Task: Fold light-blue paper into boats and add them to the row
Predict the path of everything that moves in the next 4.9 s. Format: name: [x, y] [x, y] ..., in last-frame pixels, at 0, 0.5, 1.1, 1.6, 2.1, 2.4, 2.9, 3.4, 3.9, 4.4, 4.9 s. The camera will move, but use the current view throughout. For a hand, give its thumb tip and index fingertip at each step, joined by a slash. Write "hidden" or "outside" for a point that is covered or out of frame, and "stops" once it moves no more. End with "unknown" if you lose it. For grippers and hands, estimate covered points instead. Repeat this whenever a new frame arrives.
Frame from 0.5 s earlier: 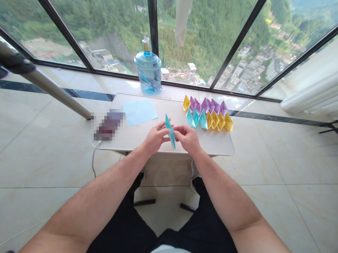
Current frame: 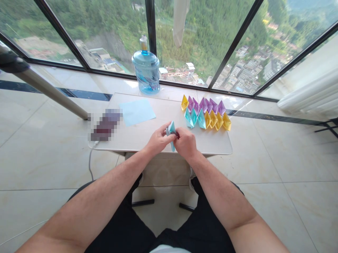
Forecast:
folded light-blue paper: [172, 134] [172, 134] [168, 134] [168, 134] [167, 141] [169, 143] [172, 146] [171, 146] [172, 145] [169, 148] [162, 135]
left hand: [176, 136]/[174, 123] [173, 132]/[174, 122] [172, 134]/[174, 126] [174, 134]/[172, 127] [167, 133]/[173, 131] [171, 135]/[174, 137] [173, 133]/[170, 130] [174, 134]/[170, 129] [173, 132]/[171, 130] [168, 133]/[170, 133] [159, 125]/[159, 125]
right hand: [174, 133]/[173, 136] [173, 132]/[173, 134] [175, 133]/[170, 130] [174, 133]/[169, 131] [171, 134]/[169, 130] [174, 135]/[170, 131] [177, 133]/[172, 131] [175, 136]/[173, 133] [174, 131]/[172, 129] [173, 134]/[170, 135] [169, 145]/[165, 141]

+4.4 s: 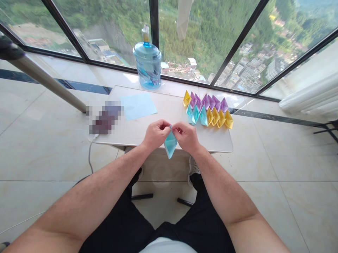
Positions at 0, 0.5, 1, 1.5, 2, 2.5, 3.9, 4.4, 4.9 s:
folded light-blue paper: [170, 143] [163, 130] [168, 126] [170, 128] [173, 131] [173, 133] [168, 133] [170, 134] [173, 135]
left hand: [169, 129]/[171, 129] [160, 121]/[160, 120] [168, 118]/[170, 116] [174, 125]/[171, 124] [176, 125]/[172, 127] [176, 125]/[172, 128] [168, 130]/[171, 125] [170, 134]/[173, 125] [174, 128]/[174, 123]
right hand: [174, 130]/[171, 130] [170, 141]/[166, 137] [171, 131]/[177, 136] [172, 127]/[173, 129] [175, 125]/[175, 127] [176, 126]/[174, 127] [170, 135]/[169, 138] [173, 131]/[173, 133] [175, 127]/[175, 130]

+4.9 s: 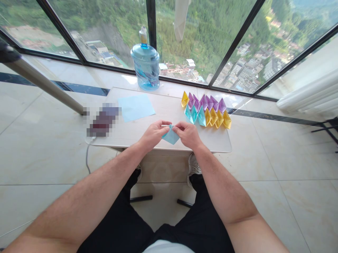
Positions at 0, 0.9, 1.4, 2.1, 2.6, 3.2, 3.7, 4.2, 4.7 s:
folded light-blue paper: [171, 136] [171, 137] [171, 137] [167, 135] [169, 134] [171, 130] [172, 131] [170, 129] [172, 125]
left hand: [172, 129]/[172, 124] [173, 127]/[173, 128] [173, 128]/[173, 128] [168, 126]/[168, 126] [170, 124]/[168, 125] [169, 125]/[165, 127] stops
right hand: [173, 128]/[173, 131] [173, 127]/[173, 129] [172, 128]/[173, 130] [170, 132]/[170, 130] [169, 129]/[171, 132] [172, 125]/[175, 127] [177, 121]/[177, 127] [173, 126]/[176, 130] [168, 128]/[173, 123]

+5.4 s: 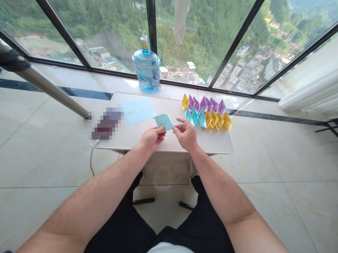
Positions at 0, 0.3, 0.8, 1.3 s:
folded light-blue paper: [164, 122] [166, 124] [167, 123] [172, 124]
left hand: [166, 127]/[164, 129] [168, 128]/[165, 130] [171, 128]/[166, 130] [175, 130]/[170, 132]
right hand: [173, 128]/[176, 119] [174, 130]/[174, 123] [170, 127]/[173, 120] [173, 126]/[173, 127]

